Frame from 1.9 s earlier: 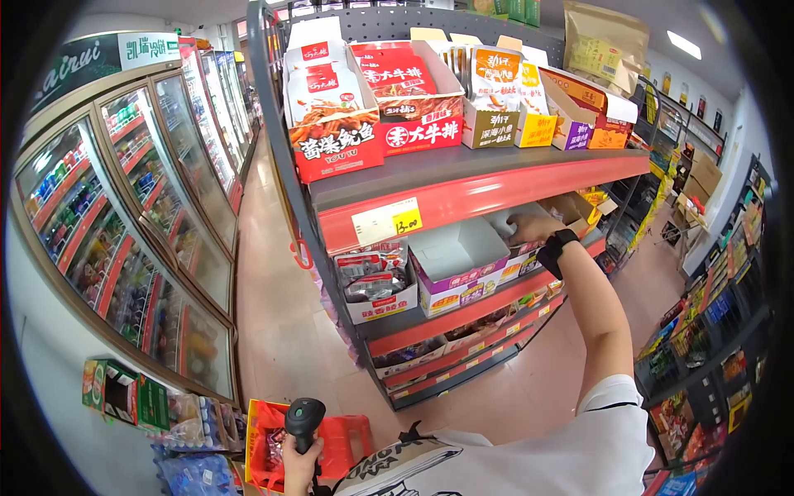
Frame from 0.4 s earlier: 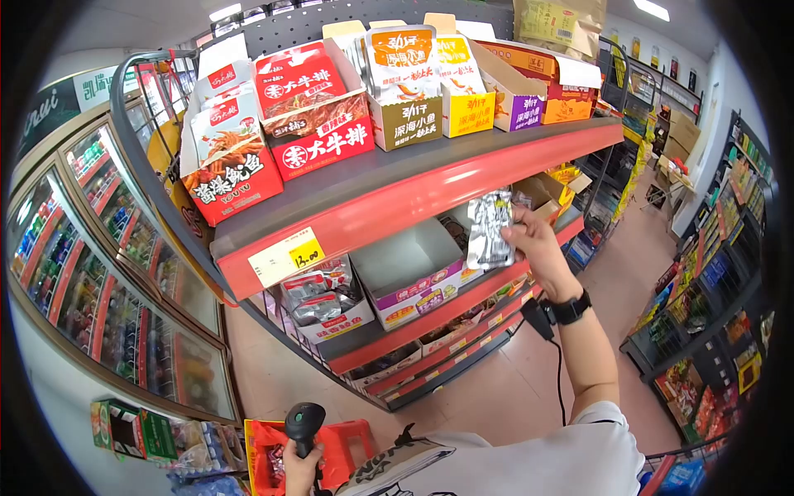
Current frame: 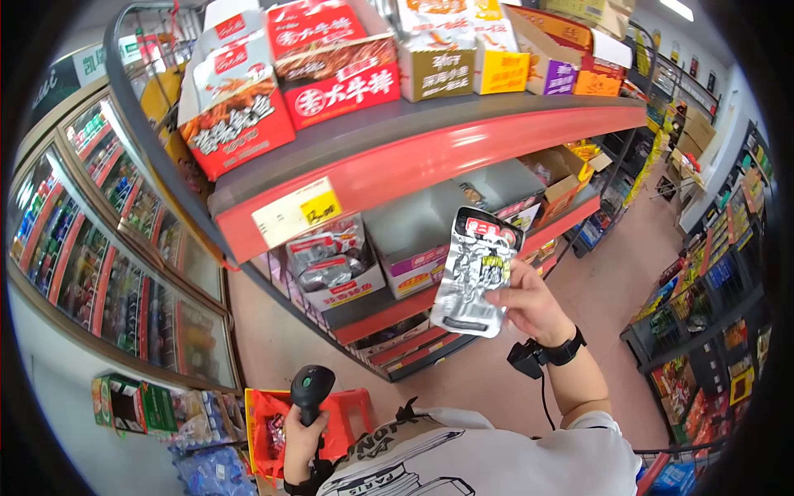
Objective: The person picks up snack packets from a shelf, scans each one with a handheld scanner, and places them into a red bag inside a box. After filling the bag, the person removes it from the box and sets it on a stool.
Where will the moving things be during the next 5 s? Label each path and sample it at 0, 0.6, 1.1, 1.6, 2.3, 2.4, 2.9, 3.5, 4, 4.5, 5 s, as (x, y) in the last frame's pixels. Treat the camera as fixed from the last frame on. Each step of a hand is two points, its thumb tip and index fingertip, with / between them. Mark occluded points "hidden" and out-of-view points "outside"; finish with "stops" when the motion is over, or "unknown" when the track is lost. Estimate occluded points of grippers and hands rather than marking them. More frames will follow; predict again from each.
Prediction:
black handheld barcode scanner: (311, 387) (251, 414) (225, 441) (219, 454) (207, 464) (206, 470) outside (222, 435) (282, 394) (303, 390) (318, 390)
silver snack packet: (476, 273) (303, 362) (259, 377) (241, 391) (251, 411) (257, 417) (262, 443) hidden hidden hidden hidden
left hand: (327, 414)/(318, 405) (272, 437)/(265, 429) (242, 460)/(235, 455) (235, 474)/(230, 468) (222, 483)/(218, 478) (222, 487)/(217, 482) outside (236, 455)/(230, 450) (297, 420)/(291, 414) (316, 414)/(310, 405) (332, 413)/(323, 401)
right hand: (488, 294)/(476, 269) (307, 386)/(309, 385) (261, 386)/(265, 394) (244, 401)/(247, 408) (250, 417)/(256, 422) (257, 424)/(262, 428) (259, 439)/(267, 443) (313, 382)/(314, 378) (480, 193)/(477, 187) (483, 220)/(479, 195) (480, 214)/(477, 184)

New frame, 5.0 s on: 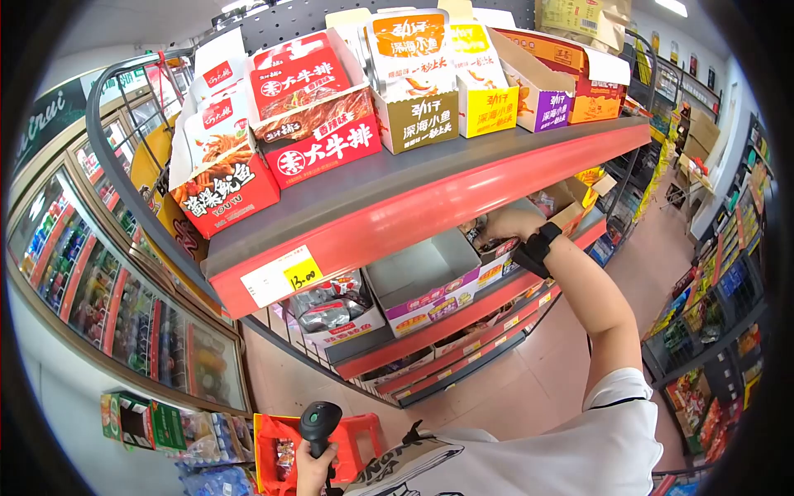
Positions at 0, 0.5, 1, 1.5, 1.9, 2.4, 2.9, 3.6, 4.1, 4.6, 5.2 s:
black handheld barcode scanner: (319, 422) (322, 419) (325, 419) (325, 423) (329, 423) (328, 423) (327, 422) (335, 423) (332, 433) (323, 445) (297, 455)
silver snack packet: hidden (473, 233) (476, 225) (488, 221) (512, 231) (490, 339) (408, 380) (392, 389) (386, 395) (376, 402) (359, 413)
left hand: (332, 443)/(324, 431) (336, 442)/(328, 430) (338, 442)/(330, 431) (339, 447)/(331, 435) (342, 447)/(335, 435) (344, 450)/(337, 444) (343, 450)/(335, 443) (348, 453)/(341, 437) (346, 465)/(341, 454) (341, 473)/(335, 465) (319, 483)/(313, 473)
right hand: (479, 250)/(477, 218) (481, 258)/(484, 244) (479, 237)/(480, 213) (495, 202)/(494, 186) (528, 225)/(523, 208) (467, 327)/(470, 343) (386, 377)/(393, 390) (374, 387)/(379, 398) (369, 394)/(373, 405) (359, 403)/(363, 413) (346, 412)/(352, 422)

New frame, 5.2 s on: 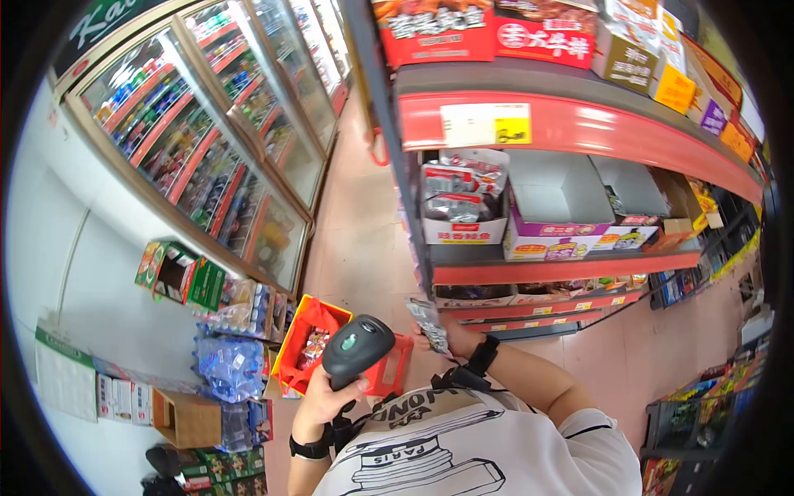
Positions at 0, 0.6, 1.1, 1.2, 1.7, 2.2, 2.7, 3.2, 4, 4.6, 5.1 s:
black handheld barcode scanner: (356, 347) (230, 379) (203, 383) (202, 376) (250, 335) (341, 333) (383, 340) (393, 346) (415, 347) (431, 340) (449, 340)
silver snack packet: (429, 326) (346, 348) (301, 344) (301, 344) hidden hidden hidden hidden hidden hidden hidden
silver snack packet: (614, 201) (614, 201) (614, 201) (614, 201) (614, 201) (614, 201) (614, 201) (614, 201) (615, 194) (675, 210) (596, 283)
left hand: (365, 385)/(362, 372) (247, 399)/(245, 390) (215, 401)/(214, 393) (214, 395)/(213, 387) (253, 360)/(254, 356) (348, 367)/(347, 353) (398, 374)/(390, 355) (407, 380)/(398, 362) (424, 379)/(415, 369) (438, 373)/(430, 359) (446, 379)/(446, 368)
right hand: (419, 320)/(420, 332) (352, 344)/(349, 342) (329, 344)/(330, 349) (339, 350)/(339, 351) (439, 309)/(440, 295) (662, 210)/(669, 185) (619, 217)/(622, 211) (618, 229)/(616, 228) (608, 202)/(609, 199) (685, 215)/(683, 212) (597, 306)/(603, 304)

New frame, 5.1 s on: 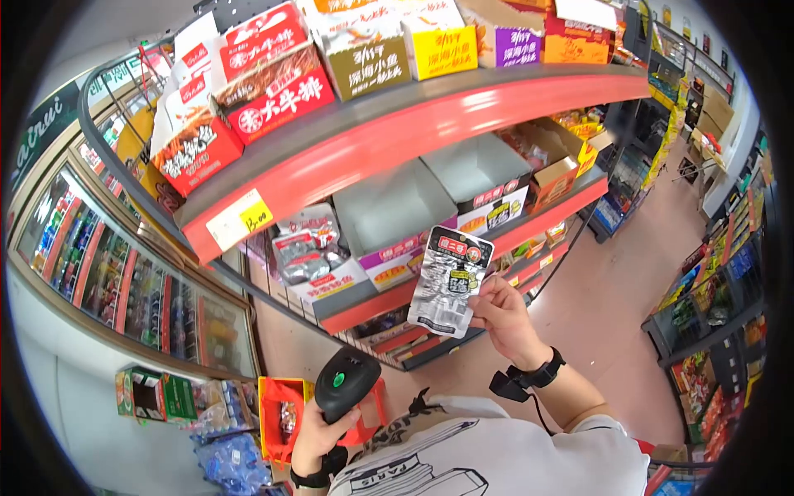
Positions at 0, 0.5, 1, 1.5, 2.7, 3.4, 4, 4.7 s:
black handheld barcode scanner: (345, 381) (356, 383) (358, 387) (345, 386) (205, 479) (198, 464) (223, 407) (274, 367)
silver snack packet: (449, 283) (420, 294) (418, 296) (408, 302) (282, 432) hidden hidden hidden
left hand: (357, 414)/(353, 405) (363, 418)/(359, 402) (368, 422)/(362, 400) (358, 424)/(351, 403) (222, 489)/(218, 484) (213, 477)/(211, 474) (237, 424)/(235, 419) (290, 389)/(283, 378)
right hand: (473, 298)/(479, 293) (433, 321)/(442, 310) (430, 324)/(437, 313) (424, 329)/(433, 318) (284, 422)/(284, 417) (350, 415)/(352, 412) (432, 288)/(430, 253) (479, 249)/(461, 225)

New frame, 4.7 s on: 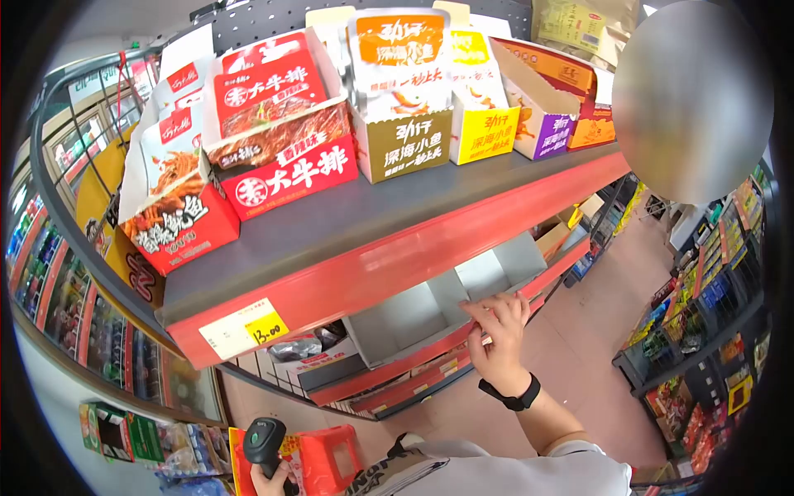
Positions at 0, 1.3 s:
black handheld barcode scanner: (264, 441) outside
left hand: (286, 465)/(275, 452) outside
right hand: (483, 330)/(468, 307) outside

